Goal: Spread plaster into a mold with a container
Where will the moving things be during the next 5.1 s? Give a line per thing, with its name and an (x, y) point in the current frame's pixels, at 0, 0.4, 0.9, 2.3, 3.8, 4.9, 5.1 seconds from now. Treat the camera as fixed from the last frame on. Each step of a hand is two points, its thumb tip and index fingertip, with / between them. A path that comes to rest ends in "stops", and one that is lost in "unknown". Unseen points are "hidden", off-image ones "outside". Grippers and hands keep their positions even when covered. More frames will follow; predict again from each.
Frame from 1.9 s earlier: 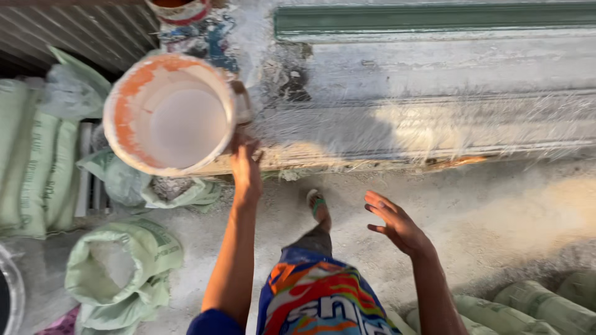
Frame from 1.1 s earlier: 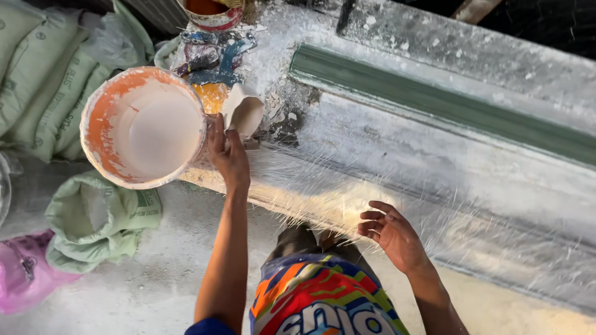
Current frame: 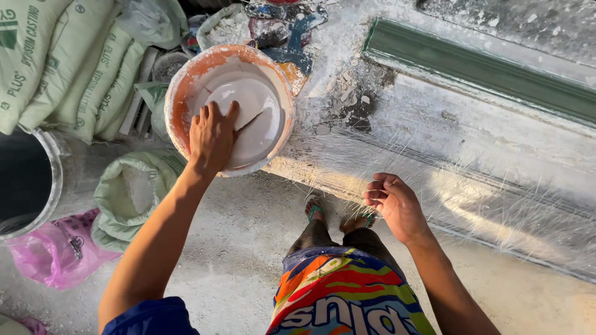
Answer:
white plastic scoop container: (240, 119) (242, 129) (238, 111) (328, 139) outside outside outside
left hand: (232, 138)/(234, 110) (245, 141)/(241, 122) (217, 105)/(220, 109) (312, 140)/(311, 131) outside outside outside
right hand: (387, 189)/(377, 182) (397, 197)/(390, 191) (410, 209)/(400, 200) (401, 196)/(393, 187) outside outside outside

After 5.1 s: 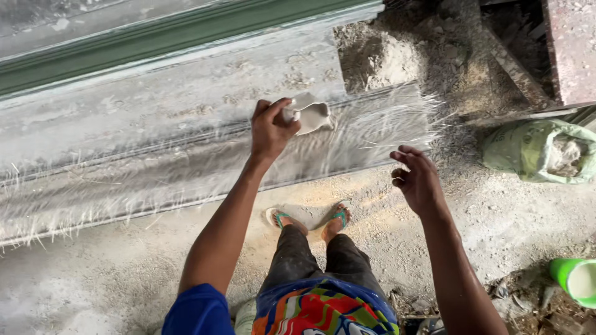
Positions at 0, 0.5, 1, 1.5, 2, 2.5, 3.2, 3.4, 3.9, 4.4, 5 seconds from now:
white plastic scoop container: (308, 114) (392, 104) (381, 126) (250, 153) (80, 193) outside outside outside outside outside outside
left hand: (296, 127)/(290, 107) (381, 120)/(376, 99) (373, 144)/(367, 124) (253, 172)/(238, 157) (98, 207)/(71, 199) outside outside outside outside outside outside
right hand: (410, 162)/(403, 153) (438, 154)/(428, 149) (449, 155)/(428, 150) (346, 205)/(343, 202) (178, 226)/(179, 221) (40, 234)/(45, 228) outside outside outside outside outside

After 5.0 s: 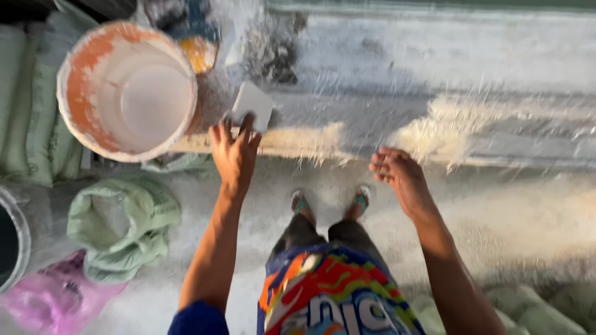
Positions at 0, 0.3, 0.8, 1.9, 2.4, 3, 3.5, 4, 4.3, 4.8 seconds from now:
white plastic scoop container: (252, 107) (267, 115) (216, 92) (158, 105) (155, 98) (253, 128) (254, 128) (324, 129) (399, 128) (559, 132)
left hand: (257, 138)/(252, 123) (270, 143)/(267, 124) (205, 114)/(184, 83) (141, 104)/(140, 102) (120, 103)/(133, 102) (238, 135)/(237, 126) (245, 138)/(236, 123) (318, 140)/(309, 120) (390, 138)/(385, 119) (547, 141)/(549, 121)
right hand: (393, 164)/(383, 157) (380, 172)/(373, 163) (384, 169)/(378, 161) (349, 160)/(343, 154) (349, 162)/(343, 155) (339, 172)/(334, 167) (327, 171)/(322, 163) (382, 175)/(375, 165) (466, 187)/(456, 178) outside

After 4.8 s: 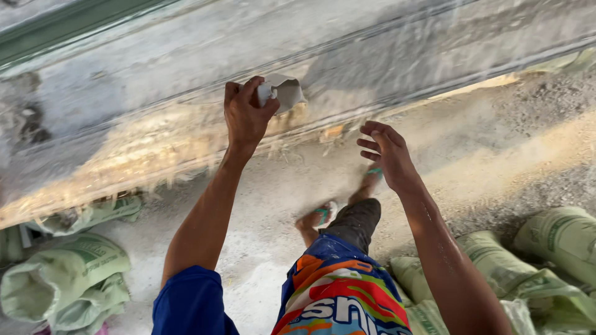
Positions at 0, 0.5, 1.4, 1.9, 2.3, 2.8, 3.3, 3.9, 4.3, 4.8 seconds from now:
white plastic scoop container: (281, 94) (476, 35) outside outside outside outside outside (421, 48) (237, 117) (16, 169)
left hand: (273, 107)/(263, 87) (465, 53)/(467, 24) outside outside outside outside outside (444, 47)/(422, 52) (256, 126)/(241, 116) (14, 187)/(12, 183)
right hand: (374, 138)/(367, 131) (586, 75)/(563, 71) outside outside outside outside outside (560, 5)/(545, 3) (335, 72)/(326, 76) (131, 151)/(132, 147)

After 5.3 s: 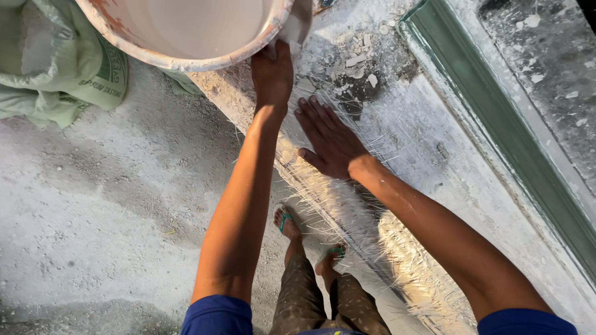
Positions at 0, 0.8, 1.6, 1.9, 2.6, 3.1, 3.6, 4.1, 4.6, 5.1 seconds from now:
left hand: (281, 45)/(282, 51) (261, 232)/(245, 213) outside outside outside outside outside outside outside outside
right hand: (299, 157)/(298, 116) (316, 167)/(313, 122) (433, 297)/(427, 257) outside/(466, 303) outside outside outside outside outside outside

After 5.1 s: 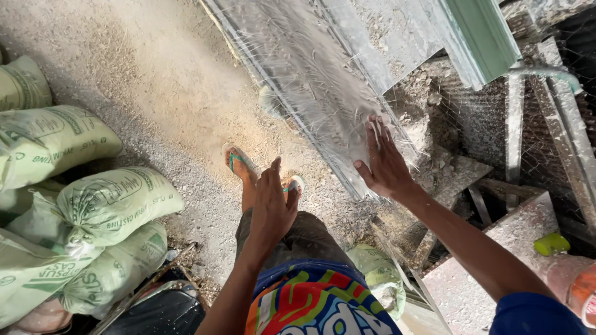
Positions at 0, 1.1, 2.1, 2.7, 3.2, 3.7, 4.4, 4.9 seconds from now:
left hand: (294, 192)/(282, 162) (282, 190)/(267, 166) (211, 125)/(200, 99) (179, 84)/(162, 54) outside outside outside outside
right hand: (356, 167)/(366, 132) (304, 106)/(310, 73) (281, 74)/(281, 32) outside outside outside outside outside

